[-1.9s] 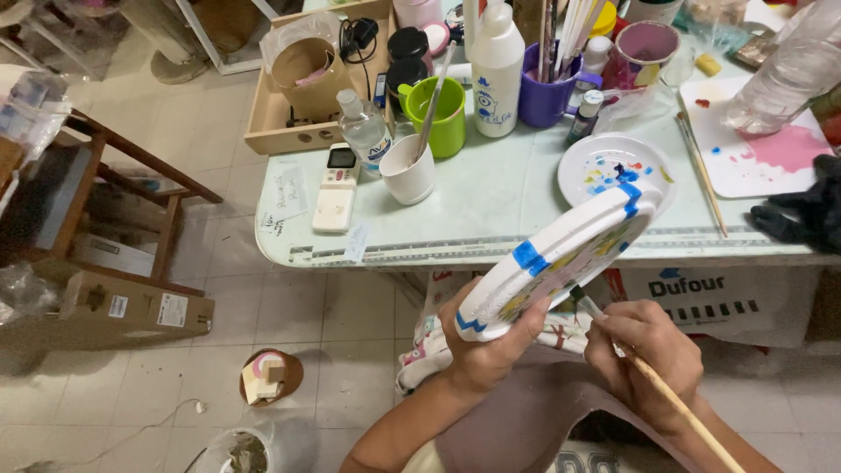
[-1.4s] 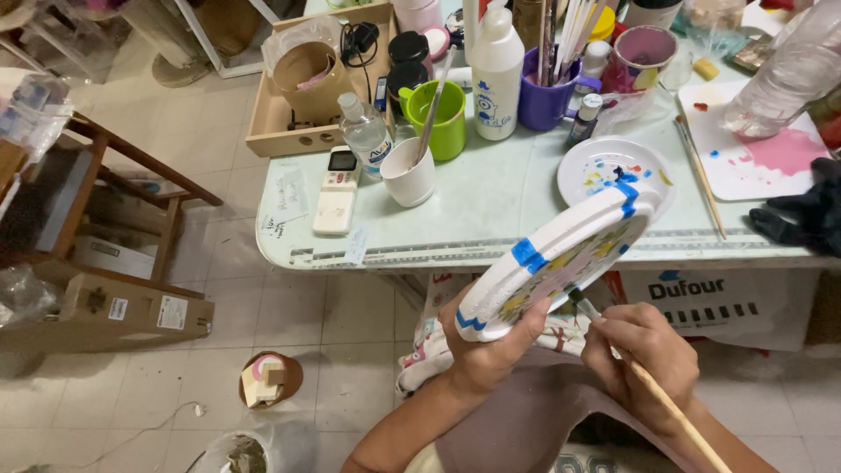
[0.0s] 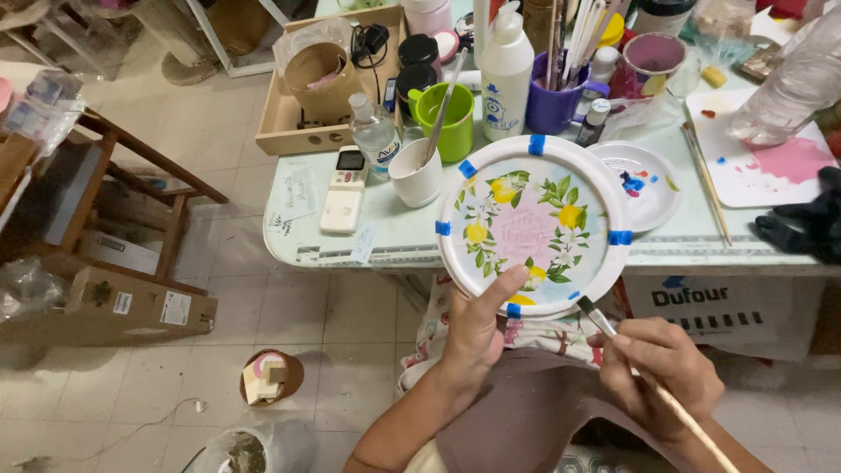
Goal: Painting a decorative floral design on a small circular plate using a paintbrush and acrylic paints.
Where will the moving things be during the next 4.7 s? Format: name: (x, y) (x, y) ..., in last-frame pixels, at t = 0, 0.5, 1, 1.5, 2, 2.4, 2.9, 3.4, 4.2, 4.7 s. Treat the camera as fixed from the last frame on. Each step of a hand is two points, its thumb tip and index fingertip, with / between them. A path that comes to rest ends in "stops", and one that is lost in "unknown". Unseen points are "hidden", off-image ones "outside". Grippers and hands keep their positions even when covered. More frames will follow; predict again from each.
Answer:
round white plate with lemon design: (532, 226) (533, 226) (530, 224) (490, 197) (483, 224) (485, 224) (499, 182) (499, 211) (504, 242) (502, 243)
flat paintbrush with long wooden handle: (661, 389) (660, 393) (662, 393) (760, 233) (719, 193) (719, 193) (708, 197) (692, 383) (650, 401) (641, 413)
left hand: (524, 274)/(491, 223) (524, 273)/(487, 219) (521, 270)/(485, 220) (495, 230)/(452, 198) (493, 235)/(446, 219) (492, 239)/(449, 220) (499, 212)/(469, 187) (497, 264)/(454, 215) (498, 302)/(458, 237) (499, 301)/(454, 238)
right hand: (603, 349)/(612, 348) (605, 342)/(616, 348) (614, 344)/(627, 350) (718, 212)/(722, 213) (681, 185)/(681, 187) (687, 185)/(687, 188) (694, 196)/(686, 194) (665, 368)/(674, 352) (608, 385)/(627, 371) (598, 379)/(622, 387)

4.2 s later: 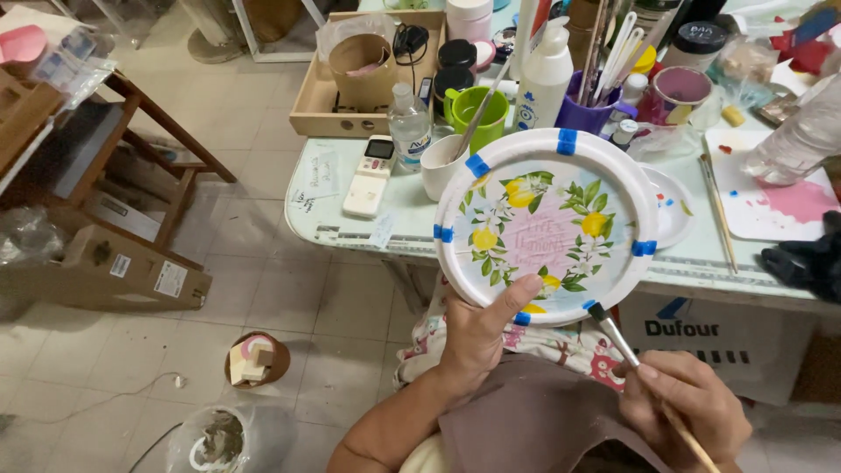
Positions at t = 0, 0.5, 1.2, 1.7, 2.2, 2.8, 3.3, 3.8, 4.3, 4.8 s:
flat paintbrush with long wooden handle: (662, 403) (656, 410) (660, 407) (653, 404) (656, 403) (650, 394) (646, 390) (645, 396) stops
left hand: (535, 283)/(497, 220) (534, 282)/(493, 221) (533, 282)/(493, 219) (533, 280)/(492, 218) (532, 274)/(490, 217) (530, 269)/(488, 212) (529, 266)/(490, 212) (534, 266)/(495, 215) (544, 273)/(502, 222) (539, 271)/(492, 216)
right hand: (620, 386)/(642, 372) (615, 375)/(641, 383) (622, 375)/(646, 386) (615, 374)/(633, 375) (616, 377)/(638, 379) (612, 379)/(639, 378) (610, 378)/(633, 370) (612, 383)/(632, 370) (615, 362)/(638, 362) (614, 367)/(637, 365)

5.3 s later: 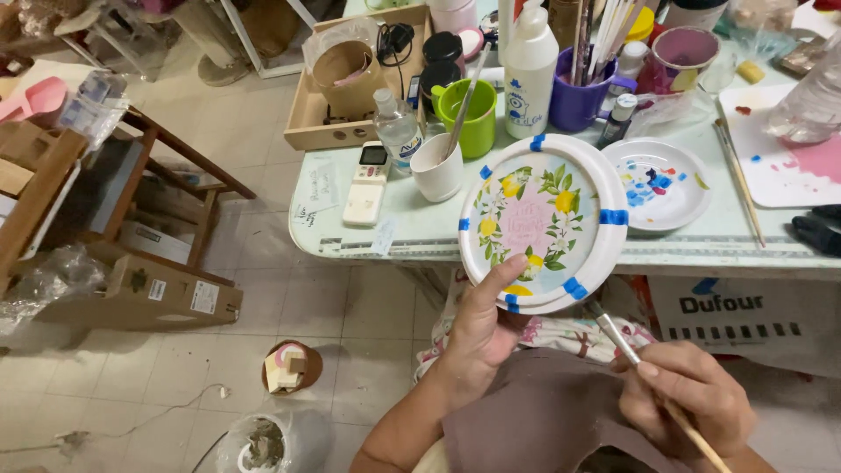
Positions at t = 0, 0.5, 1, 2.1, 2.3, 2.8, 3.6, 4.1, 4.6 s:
round white plate with lemon design: (541, 223) (548, 227) (549, 228) (516, 199) (521, 198) (520, 206) (515, 216) stops
flat paintbrush with long wooden handle: (665, 399) (657, 395) (658, 396) (750, 192) (755, 190) (770, 285) (650, 367) stops
left hand: (525, 261)/(518, 221) (528, 263)/(531, 228) (528, 265)/(531, 233) (506, 232)/(492, 209) (511, 233)/(495, 209) (520, 249)/(476, 206) (519, 266)/(473, 210) stops
right hand: (632, 373)/(647, 371) (616, 363)/(644, 369) (621, 362)/(645, 370) (702, 181)/(704, 181) (712, 180)/(712, 180) (741, 270)/(726, 285) (623, 357)/(639, 344) stops

